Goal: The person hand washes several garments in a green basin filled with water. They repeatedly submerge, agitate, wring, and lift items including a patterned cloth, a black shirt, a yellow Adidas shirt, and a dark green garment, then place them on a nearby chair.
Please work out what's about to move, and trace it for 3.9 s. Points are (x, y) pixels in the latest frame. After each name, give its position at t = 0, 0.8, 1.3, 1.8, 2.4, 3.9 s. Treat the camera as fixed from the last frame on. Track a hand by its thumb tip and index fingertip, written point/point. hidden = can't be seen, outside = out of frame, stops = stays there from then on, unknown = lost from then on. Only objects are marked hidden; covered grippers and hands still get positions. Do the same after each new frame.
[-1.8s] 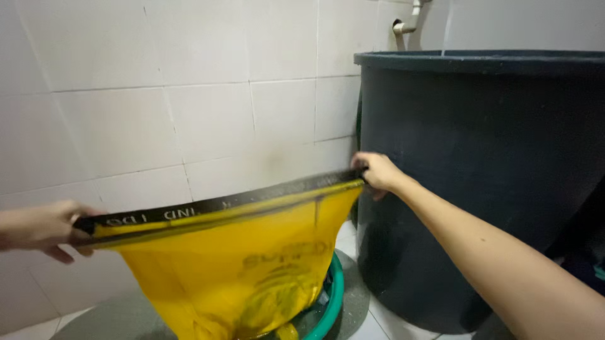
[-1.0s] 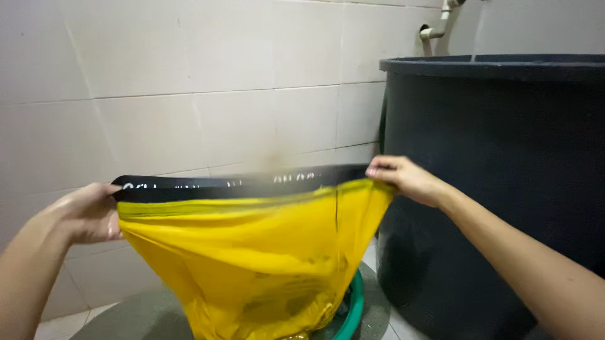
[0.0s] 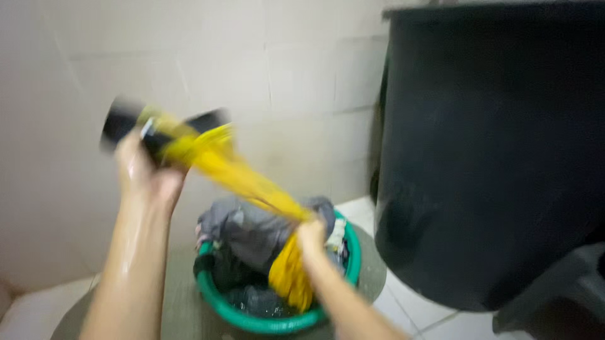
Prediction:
yellow shirt with black trim: (232, 178) (282, 239) (274, 239) (294, 254) (292, 256) (259, 297)
left hand: (156, 134)/(162, 131) (306, 282)/(272, 243) (276, 213)/(281, 201) (286, 258)/(274, 253) (256, 263)/(297, 288) (220, 270)/(240, 254)
right hand: (296, 221)/(293, 212) (279, 193)/(270, 182) (297, 228)/(290, 199) (295, 220)/(292, 206) (285, 235)/(270, 215) (282, 320)/(274, 333)

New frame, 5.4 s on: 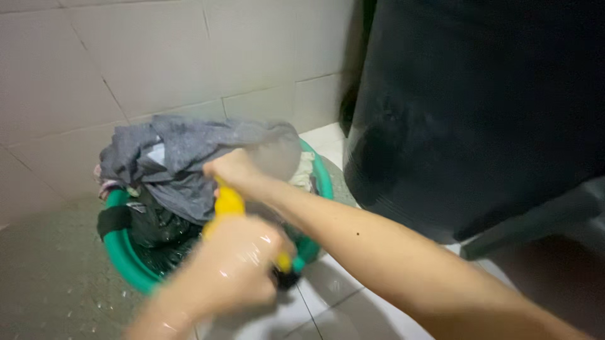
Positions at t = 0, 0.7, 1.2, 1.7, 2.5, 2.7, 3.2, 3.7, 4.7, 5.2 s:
yellow shirt with black trim: (232, 208) (446, 194) outside outside outside outside outside hidden hidden hidden
small light grey garment: (296, 206) (296, 206) (296, 206) (296, 206) (296, 206) (296, 206) (296, 206) (265, 228) (247, 210) (303, 188)
left hand: (265, 274)/(275, 258) (387, 156)/(403, 162) outside outside outside outside (251, 159)/(232, 165) (266, 243)/(258, 242) (216, 198)/(222, 208) (183, 214)/(196, 224)
right hand: (208, 171)/(212, 179) (522, 170)/(501, 178) outside outside outside outside (402, 191)/(389, 183) (287, 239)/(280, 223) (244, 180)/(228, 189) (300, 166)/(296, 165)

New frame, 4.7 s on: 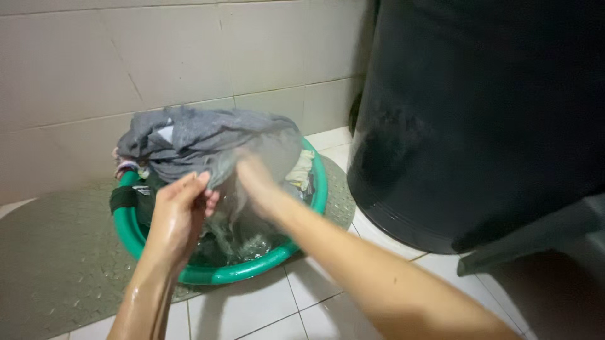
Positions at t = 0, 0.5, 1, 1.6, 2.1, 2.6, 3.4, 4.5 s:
dark green garment: (140, 198) (140, 198) (160, 194) (199, 216) (215, 219) (268, 224) (264, 217) (236, 188)
large blue-grey garment: (208, 140) (208, 140) (218, 158) (181, 157) (181, 157) (181, 157) (200, 125) (173, 98)
small light grey garment: (232, 194) (276, 176) (312, 184) stops
left hand: (203, 181)/(209, 191) (179, 200)/(191, 210) (187, 198)/(190, 210) (163, 181)/(177, 200) (133, 181)/(137, 181) (165, 217)/(134, 178) (169, 151)/(156, 138) (240, 177)/(220, 169)
right hand: (233, 167)/(217, 175) (289, 158)/(286, 158) (279, 219)/(269, 180) (228, 179)/(233, 173) (276, 179)/(288, 187) (292, 170)/(296, 154) (261, 140)/(258, 124) (251, 170)/(249, 160)

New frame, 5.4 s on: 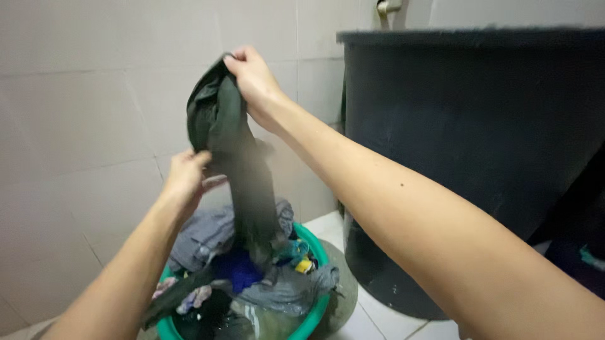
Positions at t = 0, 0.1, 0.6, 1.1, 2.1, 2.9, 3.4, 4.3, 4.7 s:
dark green garment: (236, 165) (218, 167) (158, 196) (197, 133) (213, 203) (242, 211) (200, 70) (231, 196) (212, 236)
left hand: (212, 155)/(221, 149) (183, 115)/(200, 115) (141, 89)/(154, 105) (121, 48)/(131, 56) (178, 123)/(184, 135) (166, 180)/(166, 190) outside (123, 175)/(159, 155) (121, 244)/(124, 210)
right hand: (228, 64)/(227, 67) (227, 64)/(227, 61) (225, 98)/(221, 89) (286, 44)/(279, 50) (260, 163)/(252, 147) (290, 118)/(278, 113) (291, 46)/outside (294, 122)/(264, 102) (291, 162)/(247, 170)

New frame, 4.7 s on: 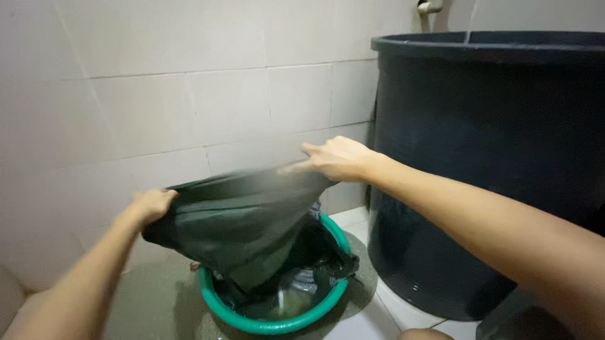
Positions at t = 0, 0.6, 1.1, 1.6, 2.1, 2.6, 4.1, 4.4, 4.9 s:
dark green garment: (251, 225) (249, 267) (278, 317) (252, 329) (252, 287) (278, 301) (280, 306) (272, 305) (270, 288)
left hand: (173, 224)/(175, 194) (136, 262)/(159, 250) (274, 337)/(271, 317) (275, 334)/(270, 328) (169, 301)/(175, 272) (262, 322)/(265, 291) (273, 321)/(271, 304) (274, 337)/(271, 336) (267, 258)/(270, 262)
right hand: (321, 163)/(282, 168) (354, 231)/(334, 224) (294, 338)/(287, 308) outside/(283, 329) (334, 278)/(331, 262) (296, 316)/(297, 294) (294, 310)/(292, 298) (292, 328)/(293, 323) (271, 310)/(282, 256)

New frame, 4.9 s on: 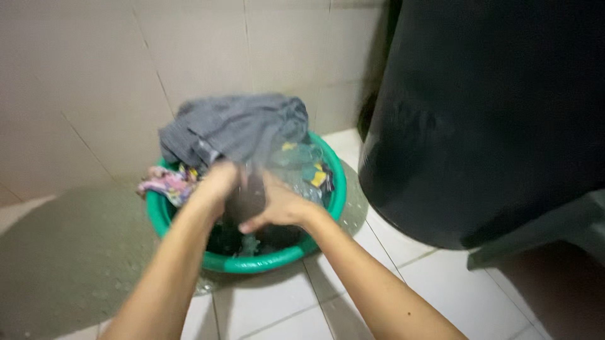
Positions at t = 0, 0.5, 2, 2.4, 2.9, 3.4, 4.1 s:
dark green garment: (246, 206) (162, 113) (368, 165) (383, 166) (414, 222) (401, 254) outside
left hand: (241, 171)/(245, 176) (112, 108)/(120, 113) (332, 167)/(336, 156) (347, 157)/(371, 160) (392, 215)/(391, 195) (445, 295)/(453, 278) outside
right hand: (247, 231)/(260, 169) (292, 150)/(291, 140) (429, 136)/(384, 131) (389, 144)/(380, 117) (394, 177)/(385, 188) (367, 229)/(374, 221) outside

